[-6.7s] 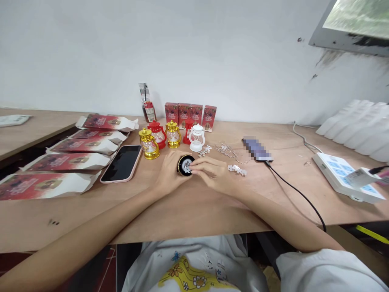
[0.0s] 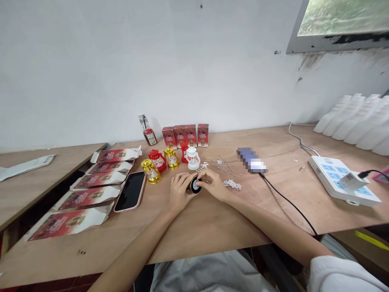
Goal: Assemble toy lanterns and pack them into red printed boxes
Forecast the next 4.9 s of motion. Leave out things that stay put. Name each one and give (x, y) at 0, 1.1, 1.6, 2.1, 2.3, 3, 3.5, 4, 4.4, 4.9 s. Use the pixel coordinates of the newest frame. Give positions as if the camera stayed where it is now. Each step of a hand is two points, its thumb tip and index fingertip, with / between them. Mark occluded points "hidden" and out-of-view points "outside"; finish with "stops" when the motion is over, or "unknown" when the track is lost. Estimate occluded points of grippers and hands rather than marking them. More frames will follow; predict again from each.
bronze toy lantern with black base: (194, 185) (184, 182) (177, 177) (179, 177) (180, 177) (187, 186) stops
left hand: (198, 186)/(197, 175) (190, 186)/(199, 182) (182, 178)/(188, 173) (181, 179)/(188, 173) (182, 180)/(189, 174) (192, 187)/(189, 177) stops
right hand: (195, 184)/(199, 180) (198, 192)/(196, 196) (209, 162)/(207, 161) (205, 165)/(203, 164) (204, 164)/(202, 165) (203, 184)/(200, 185) (195, 191)/(194, 191) stops

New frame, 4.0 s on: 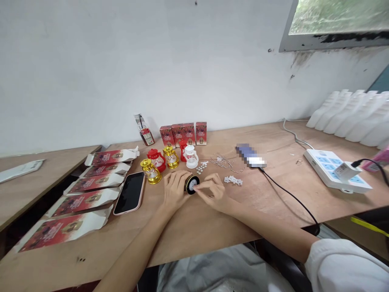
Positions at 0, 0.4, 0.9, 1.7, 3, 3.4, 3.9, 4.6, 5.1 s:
bronze toy lantern with black base: (191, 184) (190, 184) (190, 184) (191, 185) (175, 176) (166, 175) (174, 175) (185, 178) (185, 177)
left hand: (195, 184)/(191, 175) (194, 184)/(191, 175) (195, 184)/(191, 175) (194, 183)/(193, 175) (166, 165)/(166, 167) (155, 165)/(160, 166) (165, 166)/(167, 168) (178, 169)/(180, 169) (177, 168)/(179, 169)
right hand: (197, 187)/(197, 188) (196, 187)/(196, 187) (195, 188)/(195, 188) (199, 186)/(197, 190) (239, 167)/(233, 160) (207, 185)/(201, 186) (195, 209)/(194, 190) (196, 191)/(199, 169) (196, 189)/(199, 169)

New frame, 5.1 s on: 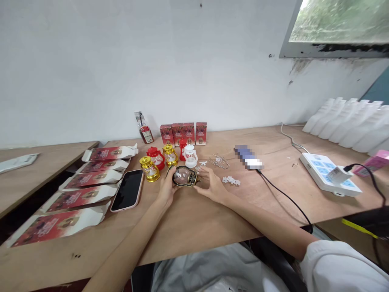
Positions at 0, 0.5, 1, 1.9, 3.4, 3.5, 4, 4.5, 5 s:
bronze toy lantern with black base: (184, 176) (185, 176) (184, 177) (183, 174) (189, 168) stops
red printed lantern box: (110, 153) (110, 153) (110, 153) (110, 153) (110, 153) (110, 153) (109, 154) (177, 175) (177, 195)
left hand: (176, 167)/(178, 168) (176, 167)/(179, 169) (174, 167)/(178, 168) (170, 166)/(174, 167) (170, 183)/(171, 172) (146, 168)/(149, 161) (126, 153)/(124, 144) (180, 190)/(188, 188) (199, 207)/(204, 203)
right hand: (195, 188)/(199, 168) (195, 189)/(198, 170) (195, 189)/(196, 170) (195, 187)/(193, 171) (195, 192)/(187, 181) (195, 192)/(187, 182) (196, 195)/(187, 190) (193, 201)/(191, 184) (201, 189)/(194, 186)

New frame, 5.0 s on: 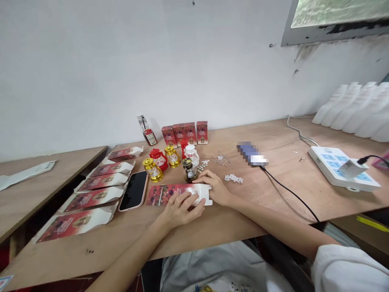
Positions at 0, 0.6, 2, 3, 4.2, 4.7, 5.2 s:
red printed lantern box: (177, 195) (174, 189) (172, 190) (164, 193) (170, 192) (176, 193) (177, 194)
left hand: (200, 205)/(205, 201) (193, 197)/(193, 186) (197, 199)/(196, 191) (193, 199)/(190, 192) (196, 201)/(195, 193) (198, 206)/(197, 202) unknown
right hand: (202, 188)/(195, 185) (198, 187)/(195, 185) (200, 189)/(197, 182) (195, 196)/(195, 188) (193, 195)/(197, 187) (194, 204)/(190, 184) (196, 210)/(191, 211)

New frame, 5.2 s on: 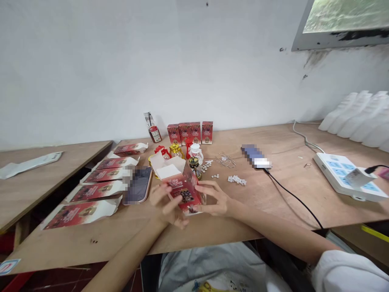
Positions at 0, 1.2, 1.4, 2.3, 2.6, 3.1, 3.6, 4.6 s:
bronze toy lantern with black base: (194, 166) (201, 174) (215, 153) (191, 166) hidden hidden hidden hidden
red printed lantern box: (182, 191) (184, 185) (187, 183) (190, 186) (190, 187) (191, 186) (191, 185) (217, 130)
right hand: (200, 207)/(195, 208) (196, 182)/(193, 168) (212, 154)/(214, 139) (179, 171)/(188, 163) (184, 173)/(190, 176) (189, 176)/(187, 152) (193, 182)/(184, 177) (215, 133)/(219, 120)

